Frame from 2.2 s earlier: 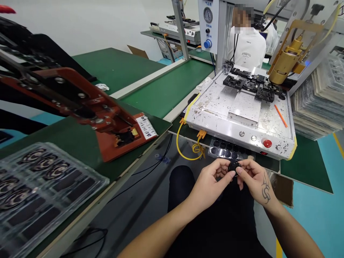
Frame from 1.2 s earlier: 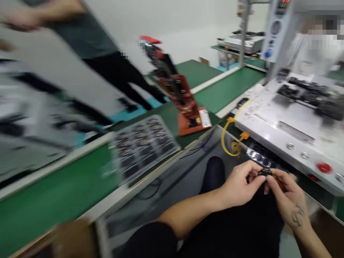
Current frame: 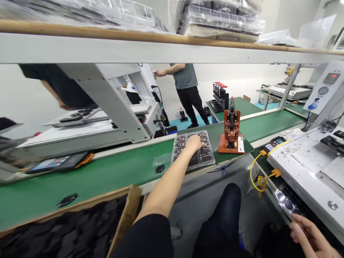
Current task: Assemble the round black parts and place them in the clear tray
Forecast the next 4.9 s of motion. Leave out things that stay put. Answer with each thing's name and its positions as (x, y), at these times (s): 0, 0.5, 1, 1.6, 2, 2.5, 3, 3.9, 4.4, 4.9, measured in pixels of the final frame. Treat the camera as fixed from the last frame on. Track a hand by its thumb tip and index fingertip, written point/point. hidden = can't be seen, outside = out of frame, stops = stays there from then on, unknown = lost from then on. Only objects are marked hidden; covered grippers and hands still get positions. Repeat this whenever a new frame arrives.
round black housing with metal centre: outside outside outside outside outside outside outside (311, 188) (300, 221) (301, 222)
round black housing with metal centre: (204, 144) (232, 143) outside outside hidden outside outside outside stops
left hand: (206, 140)/(203, 137) (227, 142)/(229, 142) (335, 211)/(330, 217) outside outside outside outside (307, 193)/(315, 185) (293, 226)/(304, 224) (295, 228)/(306, 228)

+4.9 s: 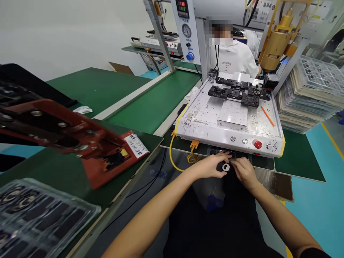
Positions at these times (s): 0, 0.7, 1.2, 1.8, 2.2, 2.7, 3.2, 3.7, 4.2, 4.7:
round black housing with metal centre: (226, 167) (232, 169) (229, 173) (225, 176) (224, 178) (224, 178) (225, 175) (221, 173) (215, 177) (215, 178)
thin black cover disc: hidden (250, 169) (242, 172) (235, 174) (225, 176) (224, 177) (225, 173) (221, 173) (216, 176) (215, 177)
left hand: (225, 174)/(230, 167) (235, 179)/(232, 165) (228, 173)/(231, 165) (226, 176)/(231, 167) (228, 177)/(233, 168) (229, 178)/(234, 169) (230, 181)/(233, 169) (227, 177)/(225, 169) (226, 179)/(226, 175) (224, 178)/(224, 178)
right hand: (233, 165)/(228, 163) (249, 167)/(247, 165) (245, 168)/(247, 173) (242, 171)/(245, 179) (235, 176)/(238, 182) (235, 176)/(238, 182) (233, 176)/(239, 178) (230, 171)/(230, 170) (226, 175)/(227, 174) (225, 176)/(226, 176)

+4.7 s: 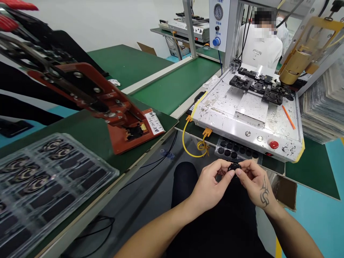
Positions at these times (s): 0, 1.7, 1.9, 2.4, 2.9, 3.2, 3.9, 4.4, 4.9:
round black housing with metal centre: (279, 89) (279, 89) (279, 89) (279, 89) (279, 89) (280, 88) (283, 85) (275, 83) (255, 101)
round black housing with metal centre: hidden (11, 174) (135, 141) (269, 158) outside outside outside (288, 96) (284, 99)
left hand: (234, 170)/(233, 171) (17, 172)/(2, 175) (141, 139)/(140, 142) (239, 150)/(246, 147) (277, 111)/(281, 101) (278, 105)/(275, 98) (288, 93)/(285, 87) (278, 92)/(276, 82) (258, 110)/(258, 96)
right hand: (235, 169)/(235, 170) (234, 170)/(230, 161) (231, 158)/(227, 164) (239, 157)/(240, 139) (296, 136)/(296, 130) (324, 145)/(322, 136) (299, 115)/(301, 112) (274, 103)/(274, 100) (273, 100)/(273, 102)

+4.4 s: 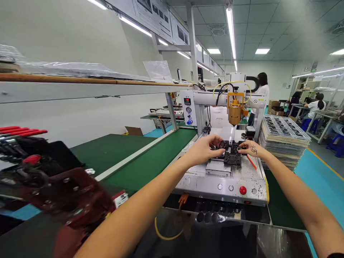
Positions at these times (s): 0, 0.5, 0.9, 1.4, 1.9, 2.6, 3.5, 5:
round black housing with metal centre: (223, 145) (208, 163) (204, 193) (204, 206) (210, 222) (208, 221) (209, 224) (206, 233)
round black housing with metal centre: (238, 148) (237, 150) (230, 148) stops
thin black cover disc: hidden hidden hidden hidden hidden hidden (232, 223) (217, 238)
left hand: (224, 151)/(224, 144) (211, 169)/(212, 158) (207, 204)/(211, 189) (213, 215)/(214, 199) (213, 236)/(217, 219) (213, 233)/(217, 218) (221, 241)/(216, 222) (212, 236)/(220, 223)
right hand: (238, 151)/(239, 149) (237, 149)/(238, 150) (257, 168)/(257, 167) (256, 188)/(260, 185) (224, 219)/(217, 219) (221, 235)/(215, 239) (232, 219)/(237, 222) (223, 234)/(227, 243)

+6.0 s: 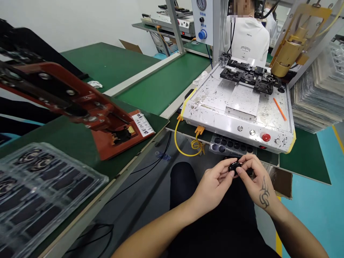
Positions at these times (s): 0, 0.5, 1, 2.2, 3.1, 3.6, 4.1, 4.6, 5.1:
round black housing with metal centre: (235, 167) (233, 166) (232, 161) (216, 169) outside hidden hidden hidden hidden
round black housing with metal centre: hidden hidden hidden hidden hidden (0, 178) (216, 158) (283, 129) outside
thin black cover disc: (235, 166) (233, 166) (232, 160) (216, 168) outside hidden hidden hidden hidden
left hand: (235, 172)/(238, 160) (232, 172)/(235, 152) (232, 166)/(231, 162) (217, 174)/(219, 170) outside (3, 184)/(9, 184) (211, 149)/(219, 150) (257, 127)/(269, 113) (269, 99)/(267, 91)
right hand: (239, 167)/(242, 174) (236, 170)/(231, 167) (235, 161)/(233, 158) (221, 171)/(220, 165) unknown

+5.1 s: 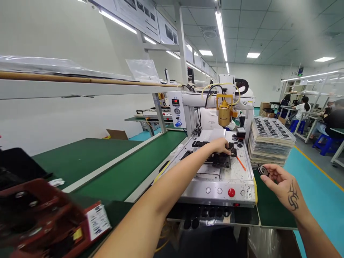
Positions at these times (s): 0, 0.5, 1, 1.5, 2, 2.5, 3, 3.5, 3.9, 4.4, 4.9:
round black housing with metal centre: (225, 150) (221, 147) (217, 144) (199, 165) (184, 195) (189, 238) (191, 235) (194, 234) (195, 238) (195, 244) (195, 248)
round black housing with metal centre: (263, 171) (247, 156) (227, 150) (227, 150) (220, 149) stops
thin black cover disc: hidden hidden hidden hidden hidden hidden hidden (211, 235) (215, 233) (219, 238) (214, 244)
left hand: (231, 155)/(228, 150) (230, 148)/(229, 144) (219, 151)/(219, 144) (200, 172)/(202, 161) (185, 202)/(190, 188) (187, 251)/(193, 233) (189, 249)/(196, 234) (194, 246)/(196, 233) (200, 250)/(199, 231) (193, 243)/(201, 232) (191, 246)/(201, 233)
right hand: (260, 175)/(261, 168) (245, 158)/(246, 156) (228, 154)/(229, 152) (227, 152)/(228, 152) (243, 168)/(243, 167) (212, 225)/(207, 226) (201, 227)/(196, 227) (213, 236)/(213, 238) (215, 230)/(218, 230) (219, 231)/(224, 238) (216, 238)/(222, 250)

